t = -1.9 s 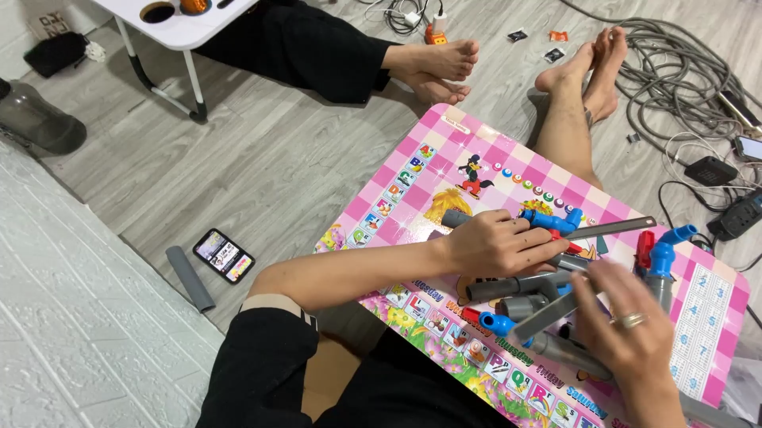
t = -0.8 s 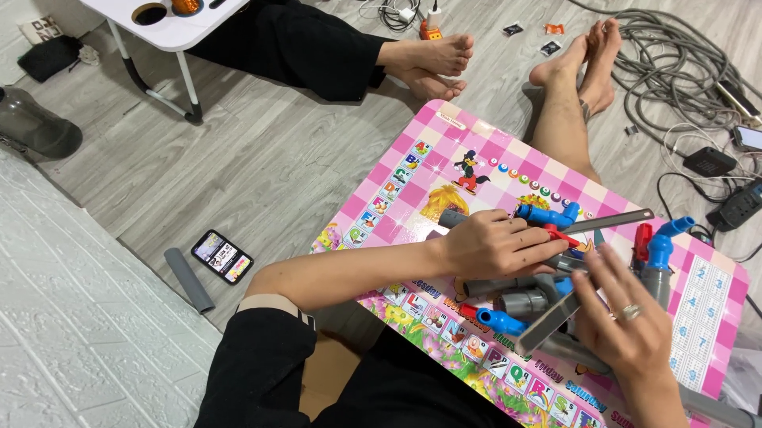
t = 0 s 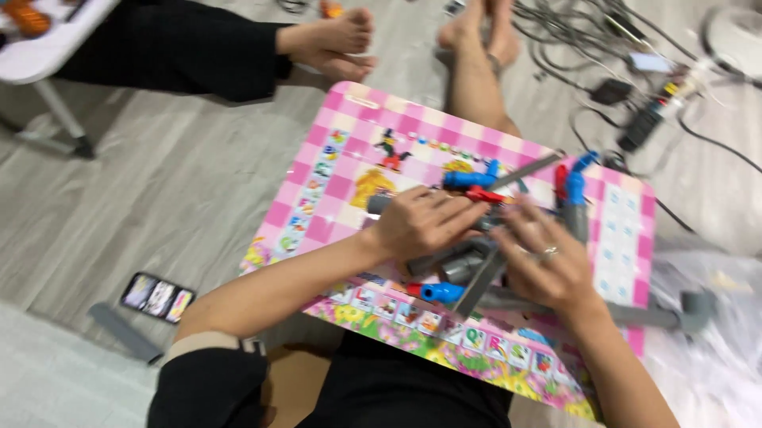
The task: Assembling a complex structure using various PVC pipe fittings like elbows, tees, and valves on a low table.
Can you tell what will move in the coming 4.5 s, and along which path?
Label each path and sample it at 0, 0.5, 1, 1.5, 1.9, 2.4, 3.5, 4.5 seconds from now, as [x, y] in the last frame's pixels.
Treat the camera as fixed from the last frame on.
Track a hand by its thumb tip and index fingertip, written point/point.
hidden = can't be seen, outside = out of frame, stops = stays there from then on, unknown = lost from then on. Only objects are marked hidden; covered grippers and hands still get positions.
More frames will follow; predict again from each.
flat gray metal file: [480, 283] [524, 238] [535, 197] [533, 186] [541, 192] [529, 208] stops
gray pipe with angled cut end: [417, 213] [451, 212] [449, 208] [446, 209] [442, 207] [440, 201] [424, 197] [387, 205]
left hand: [479, 231]/[488, 202] [482, 224]/[489, 198] [480, 219]/[486, 193] [477, 217]/[483, 197] [473, 212]/[480, 195] [470, 210]/[465, 191] [457, 200]/[445, 183] [434, 188]/[420, 186]
right hand: [511, 248]/[494, 229] [543, 223]/[535, 199] [558, 213]/[549, 192] [557, 209]/[547, 189] [553, 212]/[550, 206] [523, 225]/[521, 218] [522, 223]/[524, 218] [502, 274]/[504, 271]

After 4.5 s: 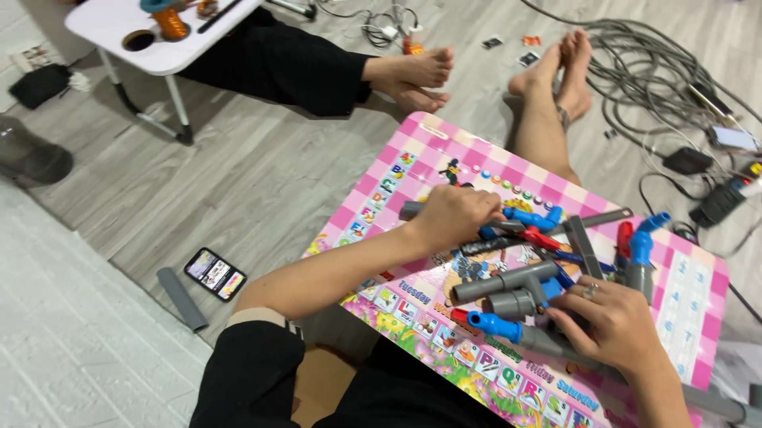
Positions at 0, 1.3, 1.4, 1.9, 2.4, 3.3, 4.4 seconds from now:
gray pipe with angled cut end: [458, 219] [442, 221] [442, 220] [482, 223] stops
gray pipe with blue tap and red handle: [530, 338] [577, 326] [581, 327] [579, 337] [544, 349] [593, 324] [618, 372]
gray pipe with blue tap and red handle: [638, 266] [660, 218] [644, 199] [579, 147] [450, 199] [443, 235] [445, 256]
gray PVC tee fitting: hidden [690, 307] [683, 288] [665, 216] [560, 216] [642, 189] [518, 238]
gray PVC elbow fitting: [754, 410] outside [755, 256] [752, 99] [577, 73] [705, 51] [459, 134]
short straight gray PVC pipe: [711, 404] [727, 309] [714, 279] [713, 160] [574, 139] [681, 122] [495, 184]
left hand: [501, 213]/[487, 209] [505, 220]/[493, 216] [513, 214]/[499, 219] [533, 232]/[553, 226] [533, 219]/[541, 179] [515, 249]/[517, 238] [497, 200]/[516, 155]
right hand: [556, 310]/[558, 308] [578, 321]/[561, 302] [584, 321]/[567, 303] [571, 313]/[547, 310] [530, 334]/[517, 332] [582, 309]/[564, 299] [569, 381]/[581, 386]

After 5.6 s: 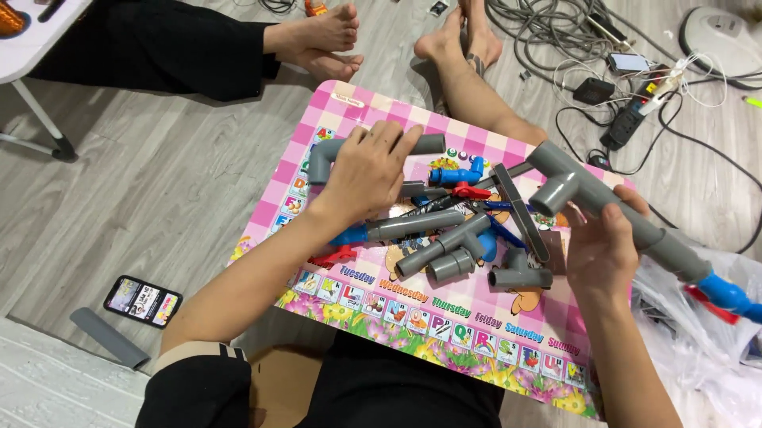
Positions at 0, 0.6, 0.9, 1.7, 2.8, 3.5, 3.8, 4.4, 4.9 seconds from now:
gray pipe with blue tap and red handle: [679, 259] [624, 242] [575, 254] [575, 255] [604, 192] [533, 226] [511, 216] [498, 226] [486, 249]
gray PVC tee fitting: [564, 181] [494, 202] [459, 226] [450, 234] [435, 210] [438, 262] [443, 253] [436, 259] [434, 266]
short straight gray PVC pipe: [399, 145] [375, 160] [382, 165] stops
left hand: [398, 160]/[424, 122] [420, 153]/[432, 146] [439, 218]/[484, 201] [445, 210]/[442, 210] [418, 204]/[429, 190] [438, 237]/[439, 229] [433, 221]/[432, 220] [432, 223]/[421, 227] [433, 221]/[441, 208]
right hand: [611, 212]/[623, 197] [541, 220]/[550, 204] [502, 243]/[490, 218] [523, 253]/[518, 240] [594, 184]/[586, 191] [491, 243]/[503, 210] [485, 254]/[474, 249] [510, 234]/[509, 207] [486, 245]/[486, 217]

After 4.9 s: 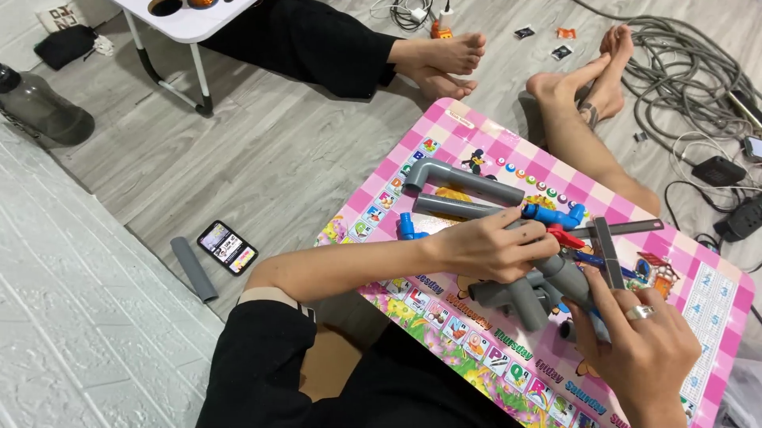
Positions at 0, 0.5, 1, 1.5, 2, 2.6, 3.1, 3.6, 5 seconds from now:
gray pipe with blue tap and red handle: [586, 297] [584, 301] [579, 293] [612, 297] [690, 239] [716, 243] [713, 246] [668, 245] [713, 252]
gray PVC tee fitting: [526, 297] [527, 308] [543, 301] [639, 291] [648, 251] [685, 268] [702, 197] [632, 233] [656, 182]
left hand: [536, 253]/[549, 243] [525, 253]/[512, 254] [516, 264]/[501, 264] [571, 256]/[553, 250] [626, 208]/[619, 201] [596, 234]/[617, 230] [609, 206]/[621, 197] [559, 246]/[556, 220] [562, 191]/[571, 148]
right hand: [582, 294]/[593, 265] [581, 297]/[586, 274] [584, 295]/[589, 268] [591, 297]/[612, 272] [644, 237]/[670, 236] [697, 197]/[686, 220] [660, 249]/[721, 235] [633, 240]/[653, 227] [625, 280]/[645, 266]

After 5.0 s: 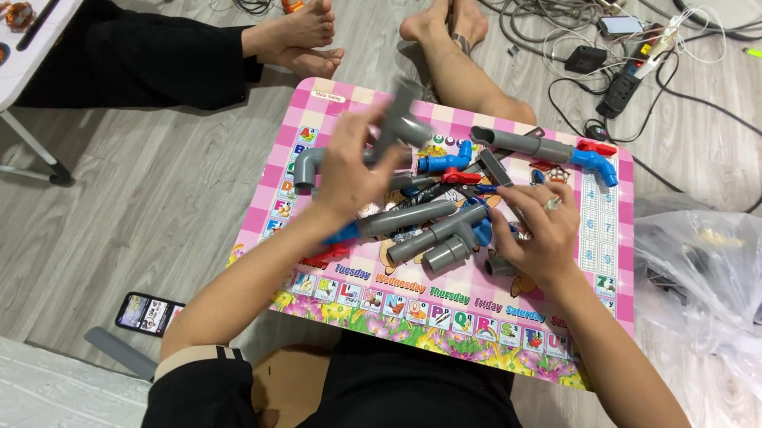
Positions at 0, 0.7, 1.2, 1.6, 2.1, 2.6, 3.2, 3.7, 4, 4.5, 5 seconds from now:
gray PVC tee fitting: [399, 122] [360, 119] [364, 119] [364, 119] [364, 119] [364, 119] [372, 122] [363, 121] [358, 118] [366, 122] [374, 129]
gray PVC elbow fitting: [307, 165] [316, 159] [323, 153] [354, 184] [399, 230] [390, 236] [362, 181] [355, 171] [355, 171] [355, 171] [349, 142]
short straight gray PVC pipe: [393, 158] [393, 158] [388, 148] [464, 215] [460, 235] [445, 238] [539, 164] [536, 165] [532, 167] [525, 169] [517, 169]
left hand: [404, 143]/[390, 99] [366, 125]/[360, 112] [369, 160]/[373, 139] [428, 199]/[449, 200] [437, 234]/[443, 212] [444, 250]/[454, 224] [373, 149]/[358, 132] [358, 144]/[346, 129] [355, 150]/[347, 131] [360, 149]/[355, 111] [352, 149]/[368, 119]
right hand: [490, 204]/[499, 185] [513, 188]/[505, 184] [518, 191]/[509, 187] [463, 228]/[478, 187] [458, 243]/[467, 220] [476, 238]/[466, 221] [541, 177]/[551, 153] [540, 181]/[548, 157] [540, 182]/[546, 158] [535, 181]/[540, 163] [533, 186]/[533, 164]

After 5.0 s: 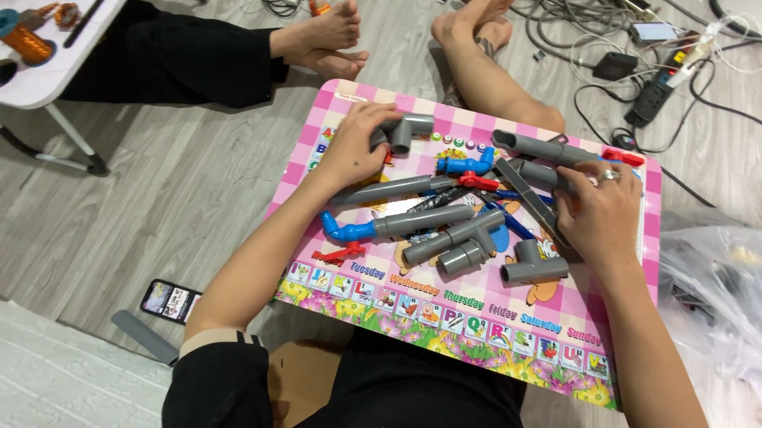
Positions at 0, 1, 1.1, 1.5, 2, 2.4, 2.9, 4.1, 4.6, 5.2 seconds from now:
gray pipe with blue tap and red handle: [571, 155] [571, 160] [570, 156] [558, 152] [548, 150] [541, 149] [537, 150] stops
gray PVC tee fitting: [405, 128] [416, 145] [421, 139] [428, 130] [432, 135] [437, 135] [432, 138] [429, 137] [433, 137] [425, 140]
gray PVC elbow fitting: [376, 140] [385, 150] [387, 146] [395, 143] [400, 146] [410, 150] stops
left hand: [379, 147]/[397, 118] [391, 163]/[405, 129] [396, 157]/[408, 136] [405, 149]/[413, 131] [411, 153]/[421, 135] [406, 155]/[426, 138] [408, 150]/[413, 121] [407, 158]/[412, 132] [406, 159]/[414, 132] [408, 171]/[406, 170]
right hand: [562, 194]/[563, 171] [572, 181]/[598, 154] [572, 179]/[590, 153] [565, 178]/[573, 148] [567, 177]/[566, 150] [555, 188]/[561, 152] [567, 182]/[571, 160] [579, 175]/[589, 158] [578, 176]/[590, 158] [549, 191]/[555, 179]

